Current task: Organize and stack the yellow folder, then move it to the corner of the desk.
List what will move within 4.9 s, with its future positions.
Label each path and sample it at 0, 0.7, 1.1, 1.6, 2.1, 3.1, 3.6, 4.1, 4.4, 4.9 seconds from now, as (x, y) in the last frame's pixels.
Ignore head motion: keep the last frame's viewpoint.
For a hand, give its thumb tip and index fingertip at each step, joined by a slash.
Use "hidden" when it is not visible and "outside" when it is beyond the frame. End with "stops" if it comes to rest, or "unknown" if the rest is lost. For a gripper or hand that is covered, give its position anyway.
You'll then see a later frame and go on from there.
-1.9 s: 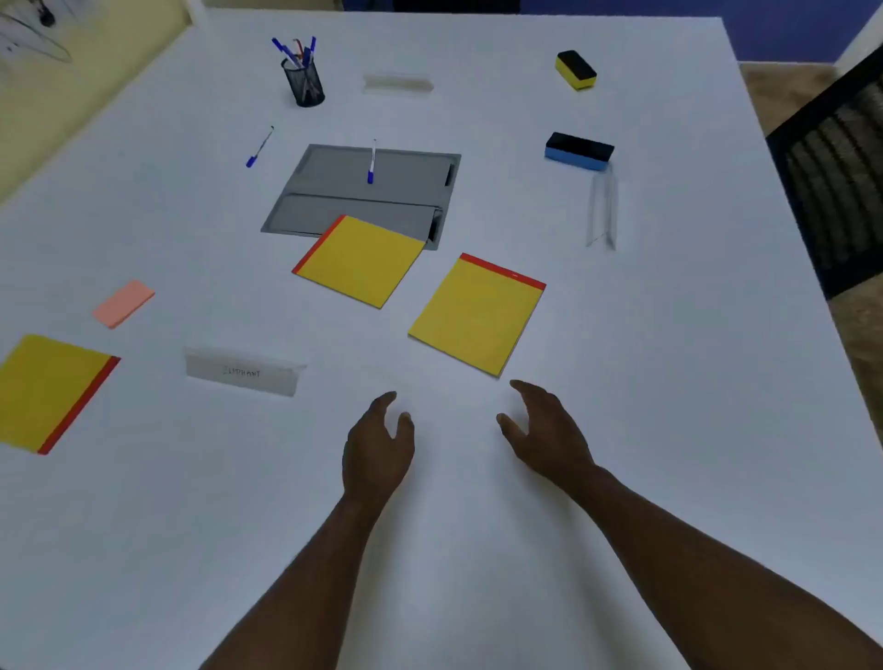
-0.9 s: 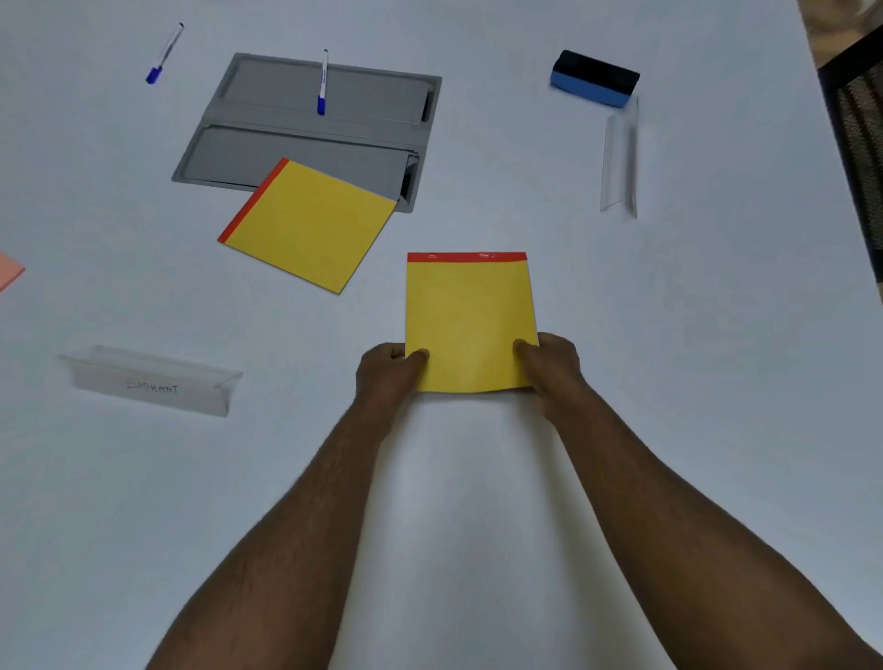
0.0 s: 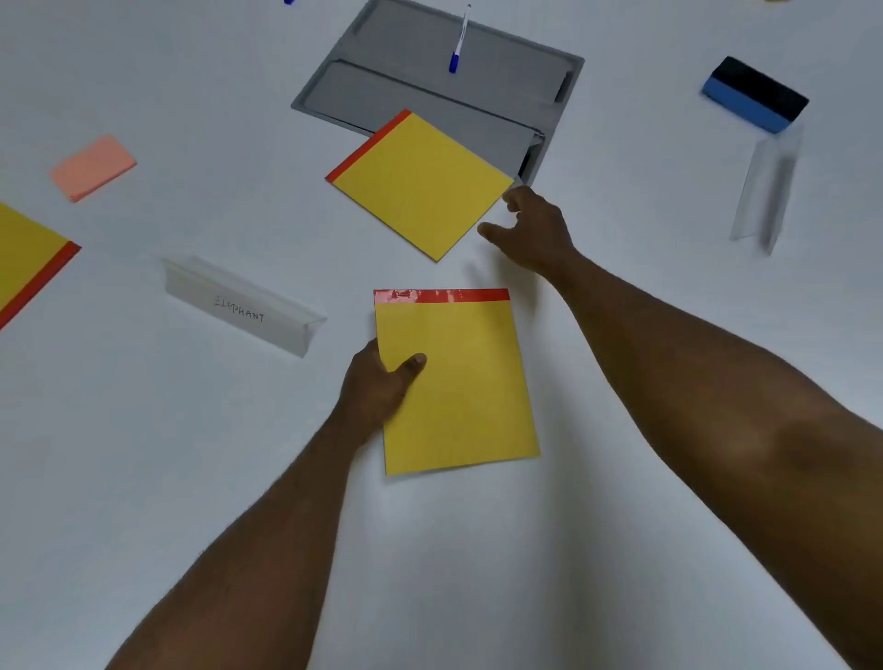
yellow folder with red strip: (454, 378) (451, 373) (451, 378) (441, 604) outside hidden hidden hidden outside outside
yellow folder with red strip: (419, 184) (429, 185) (455, 174) (565, 432) outside hidden hidden outside outside outside
left hand: (422, 352)/(407, 340) (420, 353)/(405, 337) (422, 351)/(397, 336) (385, 534)/(364, 487) outside unknown
right hand: (476, 222)/(504, 197) (459, 207)/(510, 179) (516, 163)/(522, 171) (686, 480)/(663, 440) outside unknown

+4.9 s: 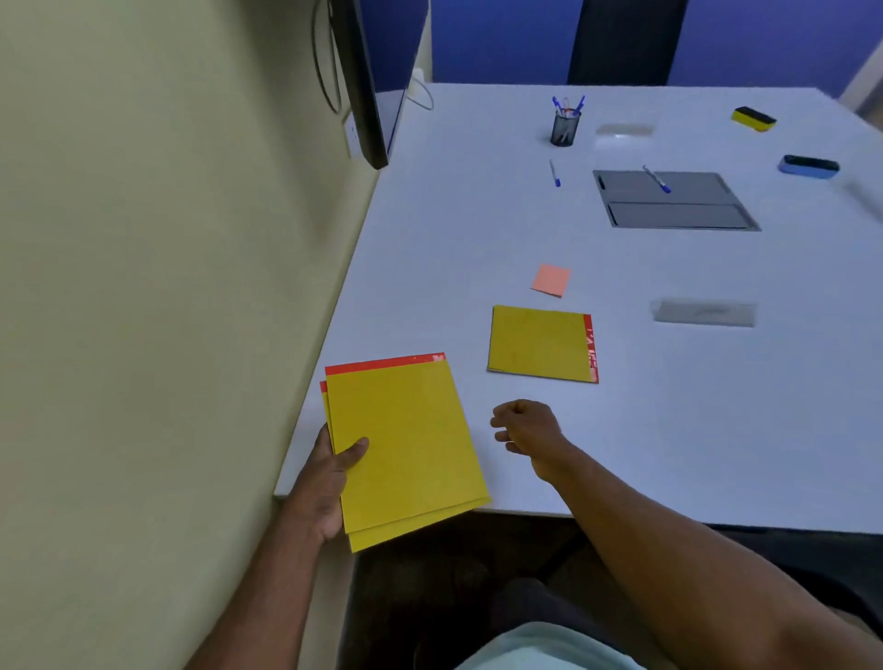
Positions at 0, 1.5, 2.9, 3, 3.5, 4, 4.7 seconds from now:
yellow folder with red strip: (403, 459) (374, 380) hidden hidden hidden hidden hidden
yellow folder with red strip: (402, 438) (378, 365) hidden hidden hidden hidden hidden
yellow folder with red strip: (542, 344) (541, 276) (405, 351) (399, 353) (399, 362) (393, 357) (372, 380)
left hand: (367, 442)/(356, 418) (354, 361)/(349, 344) (366, 361)/(364, 339) (362, 365)/(359, 342) (366, 381)/(346, 349) (358, 364)/(344, 350) (345, 376)/(318, 364)
right hand: (496, 414)/(492, 417) (574, 269)/(580, 265) (441, 345)/(437, 326) (439, 349)/(434, 333) (438, 365)/(434, 338) (435, 360)/(441, 337) (400, 377)/(418, 360)

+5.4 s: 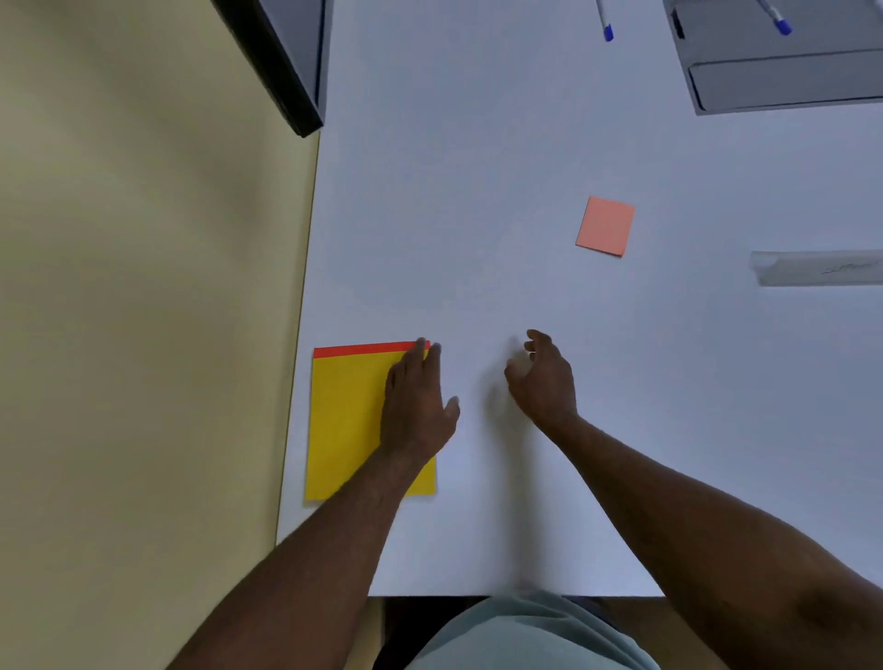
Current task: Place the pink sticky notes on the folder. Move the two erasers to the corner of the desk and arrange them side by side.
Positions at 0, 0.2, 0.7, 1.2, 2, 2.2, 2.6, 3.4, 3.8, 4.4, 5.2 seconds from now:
pink sticky notes: (604, 227) (604, 227) (604, 221) (604, 242) (438, 364) (406, 378) (409, 371) (402, 376) (407, 379) (407, 379) hidden
left hand: (457, 394)/(431, 341) (519, 400)/(509, 337) (523, 392)/(524, 314) (523, 394)/(523, 315) (398, 432)/(351, 395) (400, 448)/(345, 404) (400, 442)/(346, 398) (401, 451)/(346, 408) (417, 442)/(375, 406) (753, 579)/(679, 451) unknown
right hand: (514, 362)/(532, 332) (553, 317)/(572, 291) (606, 245)/(619, 214) (602, 248)/(639, 215) (464, 330)/(443, 334) (422, 342)/(408, 341) (414, 377)/(410, 322) (438, 384)/(437, 375) (487, 432)/(495, 385) (818, 634)/outside unknown

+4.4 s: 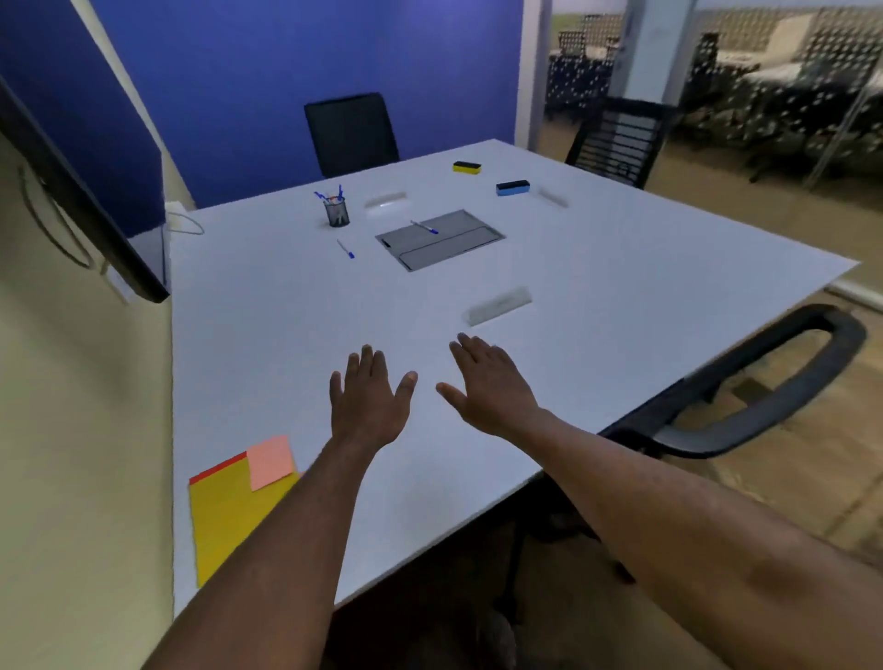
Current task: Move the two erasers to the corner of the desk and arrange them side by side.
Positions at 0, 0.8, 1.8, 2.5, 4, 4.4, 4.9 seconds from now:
left hand: (407, 373)/(371, 352) outside outside outside (722, 110)/(701, 112) (653, 107)/(636, 110) (597, 106)/(582, 109)
right hand: (439, 380)/(456, 338) outside outside outside (737, 109)/(729, 101) (670, 110)/(662, 105) (610, 104)/(603, 101)

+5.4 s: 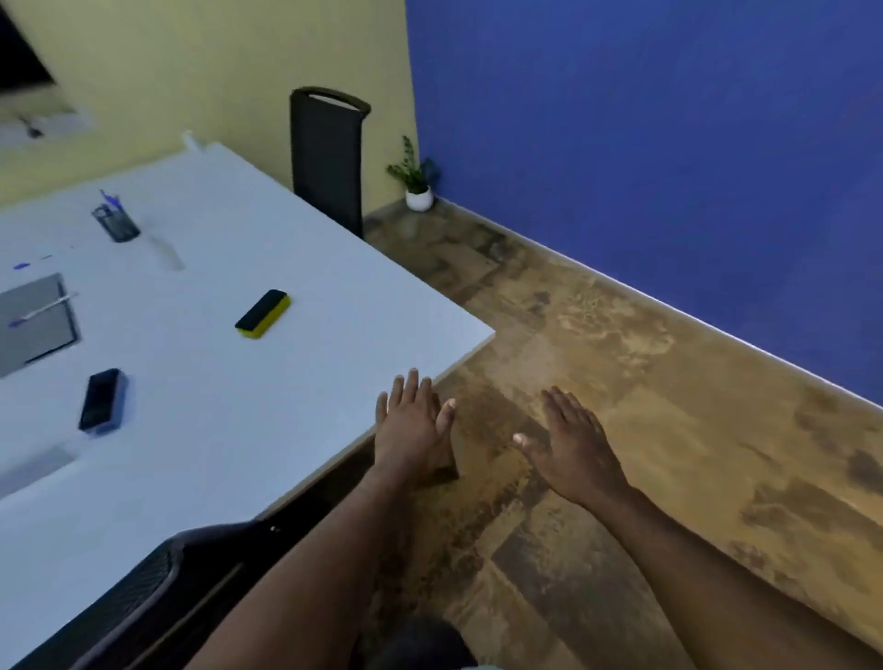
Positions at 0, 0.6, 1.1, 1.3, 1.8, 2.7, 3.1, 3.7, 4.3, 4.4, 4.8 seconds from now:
blue eraser: (102, 401) (102, 401) (96, 399) (98, 406) (102, 412) (404, 283) (465, 247) (450, 184) (408, 139) (398, 132) (348, 133)
yellow eraser: (263, 314) (263, 314) (263, 314) (262, 315) (274, 312) (472, 248) (517, 235) (490, 160) (437, 123) (426, 120) (368, 121)
left hand: (449, 398)/(423, 374) (256, 335)/(232, 337) (132, 379)/(96, 380) (127, 391)/(90, 394) (128, 407)/(100, 407) (400, 250)/(393, 269) (454, 215)/(466, 227) (455, 161)/(436, 169) (412, 121)/(394, 126) (401, 115)/(383, 117) (349, 118)/(333, 121)
right hand: (518, 430)/(544, 384) (354, 329)/(353, 301) (281, 306)/(267, 278) (278, 307)/(255, 279) (294, 306)/(287, 297) (467, 218)/(468, 227) (507, 208)/(510, 224) (482, 153)/(485, 142) (432, 116)/(429, 108) (423, 114)/(418, 105) (368, 117)/(359, 110)

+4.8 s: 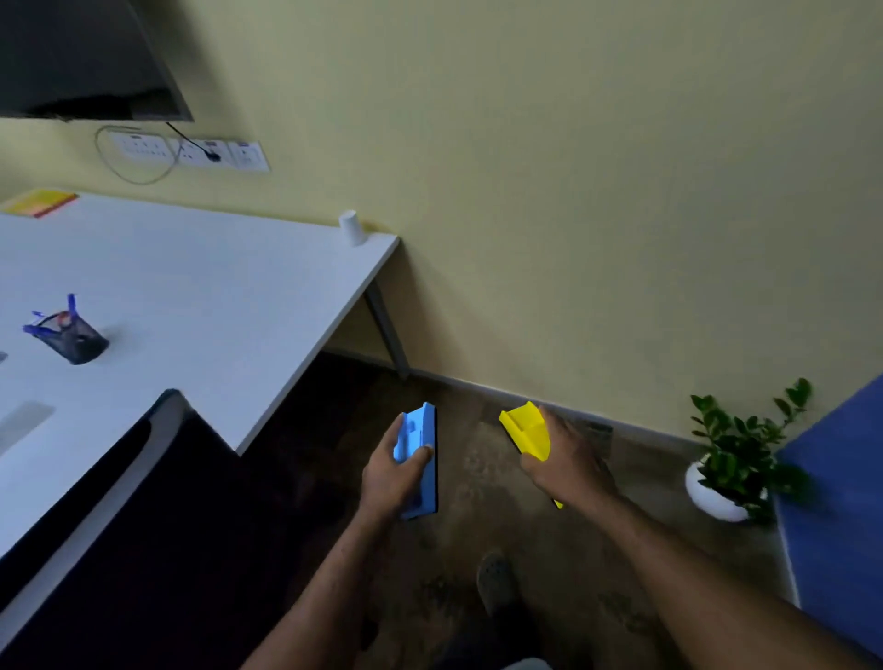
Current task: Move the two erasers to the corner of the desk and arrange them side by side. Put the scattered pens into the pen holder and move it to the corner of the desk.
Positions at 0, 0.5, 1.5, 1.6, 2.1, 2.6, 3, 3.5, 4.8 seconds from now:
blue eraser: (417, 460) (344, 337) (253, 254) (253, 252) (247, 250) stops
yellow eraser: (537, 448) (411, 300) (264, 213) (261, 212) (260, 221) (261, 220) (261, 220) (261, 220) hidden
left hand: (428, 446)/(401, 414) (340, 297)/(315, 301) (255, 224)/(234, 234) (255, 223)/(235, 233) (254, 221)/(228, 234) (230, 241)/(208, 253) (182, 299)/(165, 308) (129, 342)/(107, 357) outside
right hand: (522, 455)/(541, 403) (394, 301)/(401, 270) (256, 215)/(261, 202) (255, 214)/(259, 202) (254, 225)/(257, 210) (227, 219)/(233, 211) (191, 287)/(187, 284) (155, 320)/(145, 316) (51, 312)/(50, 306)

